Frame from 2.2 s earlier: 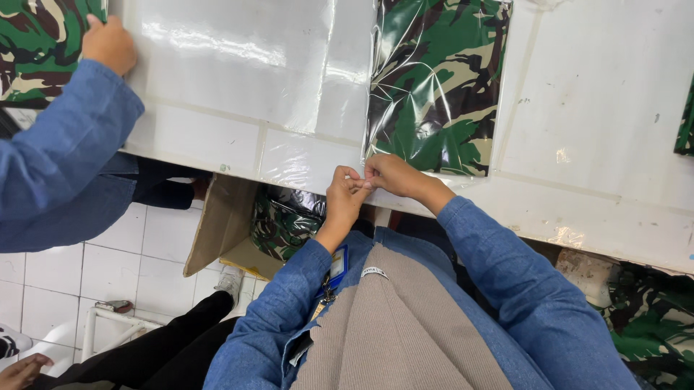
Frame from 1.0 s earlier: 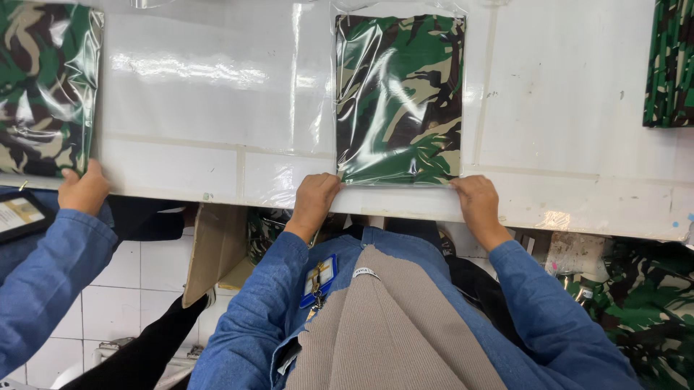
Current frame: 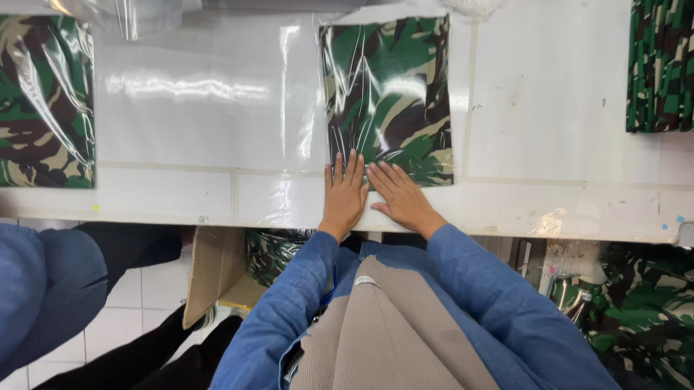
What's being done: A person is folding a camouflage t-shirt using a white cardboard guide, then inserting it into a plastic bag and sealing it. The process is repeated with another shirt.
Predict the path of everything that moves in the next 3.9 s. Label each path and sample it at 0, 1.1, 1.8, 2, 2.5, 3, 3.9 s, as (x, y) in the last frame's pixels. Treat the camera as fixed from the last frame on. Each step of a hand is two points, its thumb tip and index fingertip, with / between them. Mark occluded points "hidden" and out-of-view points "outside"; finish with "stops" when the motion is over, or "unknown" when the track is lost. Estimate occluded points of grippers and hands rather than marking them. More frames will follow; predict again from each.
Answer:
camouflage shirt in clear plastic bag: (387, 103) (417, 131) (410, 148) (409, 150) (407, 150) stops
left hand: (366, 187)/(363, 161) (413, 213)/(402, 162) (407, 201)/(387, 145) (407, 199)/(388, 143) (407, 200)/(387, 144) (407, 199)/(387, 144) (381, 193)/(348, 189)
right hand: (372, 205)/(370, 175) (458, 210)/(482, 195) (413, 164)/(431, 131) (413, 164)/(431, 131) (412, 165)/(429, 132) (411, 164)/(429, 130) (467, 141)/(491, 126)

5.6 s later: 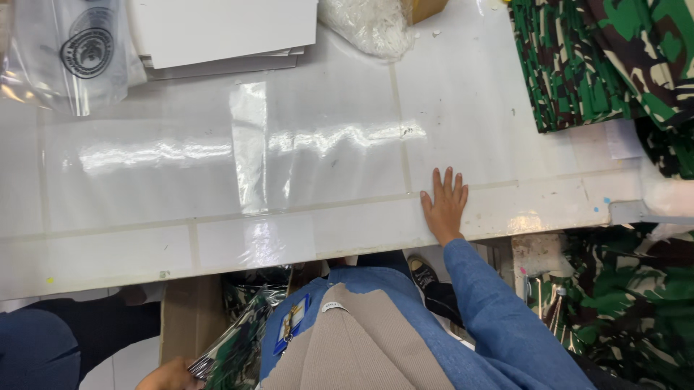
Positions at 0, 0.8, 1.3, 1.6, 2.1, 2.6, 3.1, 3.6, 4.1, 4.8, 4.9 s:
camouflage shirt in clear plastic bag: hidden (225, 317) (236, 313) (273, 292) hidden hidden hidden hidden hidden hidden hidden
camouflage t-shirt: hidden hidden (670, 321) (670, 321) (670, 321) (686, 324) outside (693, 324) (689, 321) outside outside
right hand: (425, 198)/(438, 175) (426, 200)/(439, 178) (426, 200)/(439, 178) (422, 208)/(433, 187) (445, 253)/(446, 240) (625, 267)/(621, 272) (669, 270)/(663, 275) (668, 254)/(660, 265) outside outside outside

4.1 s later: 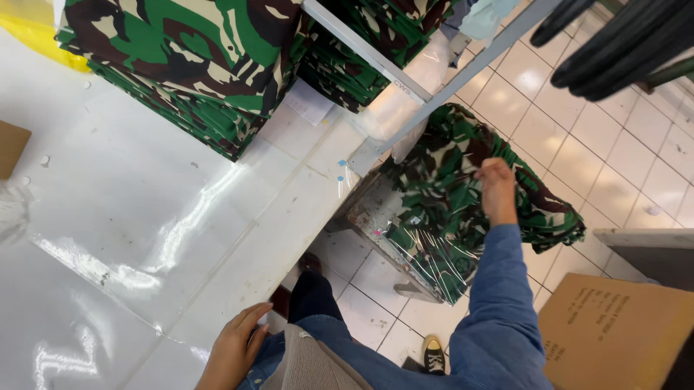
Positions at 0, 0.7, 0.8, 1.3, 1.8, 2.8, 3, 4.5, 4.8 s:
camouflage t-shirt: (477, 190) (395, 317) (338, 316) outside (43, 371) outside outside (91, 348) (91, 348)
left hand: (268, 329)/(273, 309) (275, 353)/(251, 282) (223, 368)/(210, 302) outside outside unknown
right hand: (485, 163)/(486, 169) (235, 349)/outside outside outside outside unknown

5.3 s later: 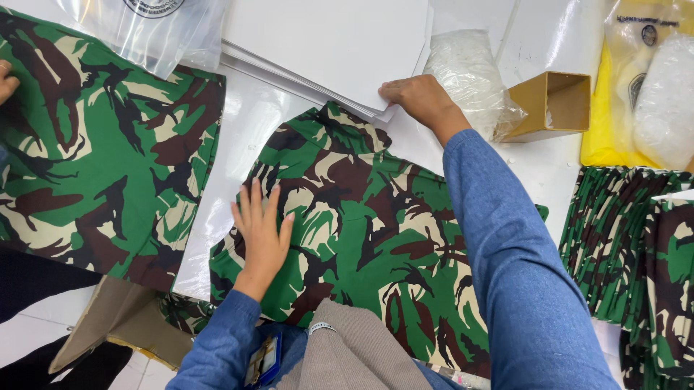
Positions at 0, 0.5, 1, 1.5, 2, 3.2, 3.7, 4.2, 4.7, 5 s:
camouflage t-shirt: (369, 238) (369, 238) (387, 242) (391, 231) (388, 225) (403, 239) (406, 253) (396, 257) (388, 246) (385, 238)
white cardboard folding guide: (325, 46) (359, 139) (370, 265) (304, 245) (300, 245) (289, 240) (303, 240) (308, 238) (308, 225) (304, 220)
left hand: (291, 219)/(278, 193) (337, 182)/(326, 148) (222, 247)/(222, 229) (214, 289)/(216, 288) (215, 287)/(215, 286) (242, 308)/(257, 270) (282, 258)/(264, 259) (274, 247)/(261, 250) (267, 245)/(258, 251) (263, 238)/(254, 243)
right hand: (388, 106)/(379, 100) (348, 262)/(338, 251) (444, 266)/(446, 257) (387, 254)/(392, 247) (386, 258)/(390, 252) (287, 248)/(280, 236) (282, 323)/(296, 287) (308, 332)/(322, 308) (449, 386)/(440, 370) (502, 336)/(505, 334)

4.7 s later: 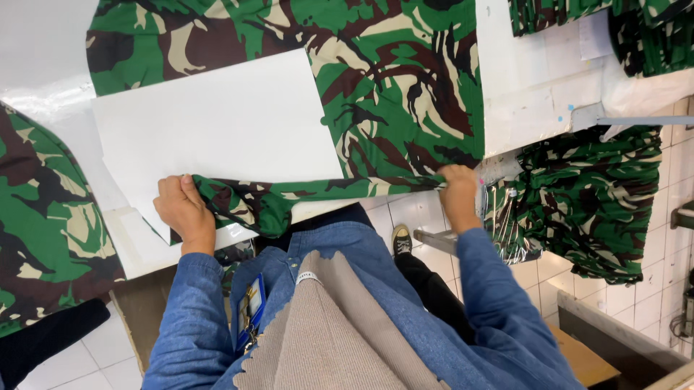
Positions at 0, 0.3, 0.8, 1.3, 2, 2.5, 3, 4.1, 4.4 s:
camouflage t-shirt: (331, 108) (324, 100) (323, 92) (319, 101) (286, 106) (281, 112) (283, 126) (313, 125) (294, 119)
white cardboard folding guide: (217, 135) (212, 133) (208, 131) (214, 132) (173, 122) (173, 128) (146, 167) (148, 153) (128, 152)
left hand: (188, 180)/(189, 193) (180, 177)/(178, 188) (187, 177)/(175, 179) (193, 180)/(182, 180) (213, 176)/(163, 151) (221, 181)/(160, 128) (123, 113)/(120, 99) (192, 162)/(189, 168) (180, 175)/(178, 178)
right hand: (454, 189)/(438, 181) (477, 110)/(480, 107) (489, 75)/(495, 87) (423, 86)/(432, 76) outside (208, 56)/(201, 47) (198, 196)/(196, 171) (200, 192)/(195, 195) outside

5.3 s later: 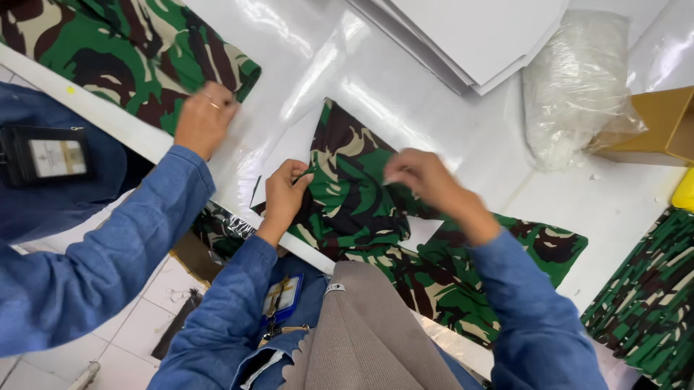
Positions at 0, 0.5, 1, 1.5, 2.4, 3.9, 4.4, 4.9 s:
camouflage t-shirt: (418, 238) (405, 227) (403, 229) (372, 211) (350, 219) (363, 222) (363, 219) (369, 217)
white cardboard folding guide: (293, 152) (296, 143) (300, 141) (242, 126) (232, 142) hidden hidden hidden
small clear plastic clip: (388, 181) (301, 171) (296, 174) (266, 162) (266, 162) hidden hidden hidden
left hand: (309, 180)/(306, 174) (306, 182)/(294, 175) (306, 182)/(294, 173) (254, 165)/(247, 152) (359, 253)/(368, 214) (335, 154)/(328, 151) (360, 172)/(363, 155) (422, 188)/(416, 175)
right hand: (396, 177)/(398, 174) (299, 166)/(306, 162) (312, 170)/(307, 175) (478, 208)/(470, 184) (475, 288)/(492, 301) (419, 169)/(428, 172) (432, 179)/(437, 171) (433, 182)/(435, 178)

